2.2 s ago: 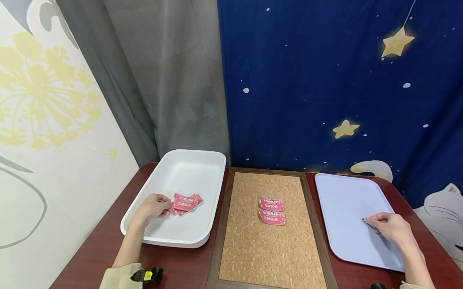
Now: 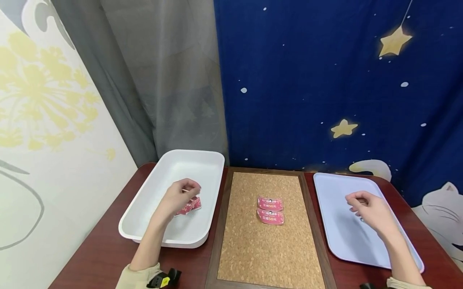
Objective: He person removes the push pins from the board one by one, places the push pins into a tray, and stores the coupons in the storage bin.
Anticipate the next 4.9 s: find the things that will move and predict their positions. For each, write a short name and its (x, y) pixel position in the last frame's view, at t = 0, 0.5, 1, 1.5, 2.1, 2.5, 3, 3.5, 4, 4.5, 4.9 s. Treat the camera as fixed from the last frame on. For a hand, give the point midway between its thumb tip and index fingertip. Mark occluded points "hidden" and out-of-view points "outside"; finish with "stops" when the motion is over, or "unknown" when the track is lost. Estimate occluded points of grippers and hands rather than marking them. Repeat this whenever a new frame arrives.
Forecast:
left hand: (194, 190) (216, 193) (234, 196) (248, 202) (255, 210) (255, 213) stops
right hand: (345, 199) (323, 199) (304, 201) (282, 205) (271, 212) stops

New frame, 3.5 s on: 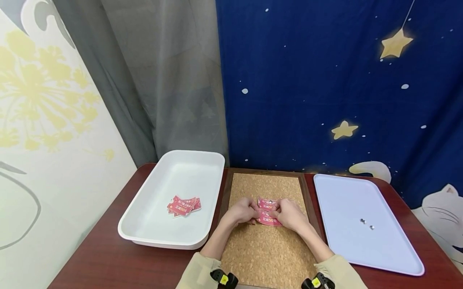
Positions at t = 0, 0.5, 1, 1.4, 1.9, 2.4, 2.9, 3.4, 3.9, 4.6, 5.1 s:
pink coupon: (271, 218) (271, 218) (271, 218) (271, 218) (270, 219) (270, 218) (269, 213) (260, 207) (246, 201) (222, 194) (207, 194)
silver push pin: (271, 213) (271, 213) (271, 212) (271, 213) (270, 212) (276, 206) (296, 200) (310, 198) (324, 198) (345, 201) (359, 211)
left hand: (254, 216) (254, 216) (254, 217) (254, 217) (254, 217) (253, 215) (252, 211) (243, 205) (229, 200) (204, 195) (190, 196)
right hand: (269, 215) (269, 214) (269, 213) (270, 214) (268, 215) (274, 209) (294, 201) (307, 199) (321, 199) (342, 201) (358, 212)

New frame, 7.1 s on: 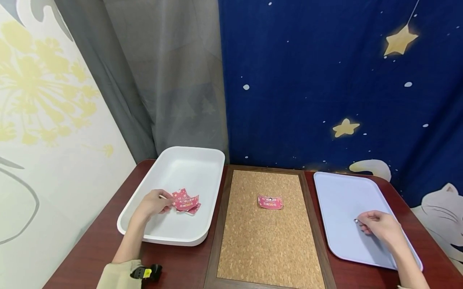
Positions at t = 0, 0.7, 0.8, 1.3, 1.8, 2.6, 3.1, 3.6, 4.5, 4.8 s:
left hand: (167, 202) (171, 192) (173, 191) (191, 191) (209, 194) (241, 199) (248, 202) (253, 203) stops
right hand: (358, 219) (352, 210) (351, 210) (344, 207) (333, 204) (305, 201) (288, 203) (276, 202) (270, 200) (269, 201)

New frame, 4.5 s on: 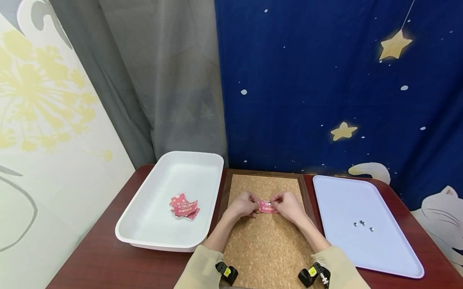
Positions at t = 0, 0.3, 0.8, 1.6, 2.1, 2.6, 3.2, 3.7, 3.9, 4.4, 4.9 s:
pink coupon: (268, 207) (268, 207) (267, 207) (269, 207) (268, 208) (268, 207) (264, 204) (255, 201) (250, 198) (230, 192) (209, 194)
silver push pin: (270, 202) (270, 202) (269, 203) (269, 203) (271, 204) (281, 201) (292, 199) (303, 201) (307, 200) (322, 201) (335, 205)
left hand: (255, 207) (254, 207) (254, 208) (254, 209) (253, 209) (251, 210) (247, 207) (238, 205) (233, 202) (213, 197) (192, 201)
right hand: (269, 204) (268, 205) (268, 205) (267, 204) (269, 205) (278, 202) (289, 201) (300, 201) (305, 201) (319, 201) (332, 206)

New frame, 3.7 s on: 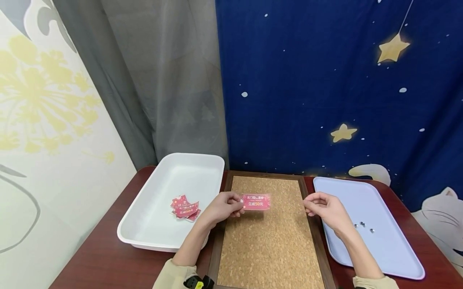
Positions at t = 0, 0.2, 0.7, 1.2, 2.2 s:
pink coupon: (256, 202) (251, 199) (231, 193) (210, 195) hidden
silver push pin: (304, 201) (308, 201) (323, 202) (335, 206) hidden
left hand: (238, 205) (233, 203) (214, 198) (193, 202) unknown
right hand: (301, 202) (305, 202) (319, 202) (333, 207) unknown

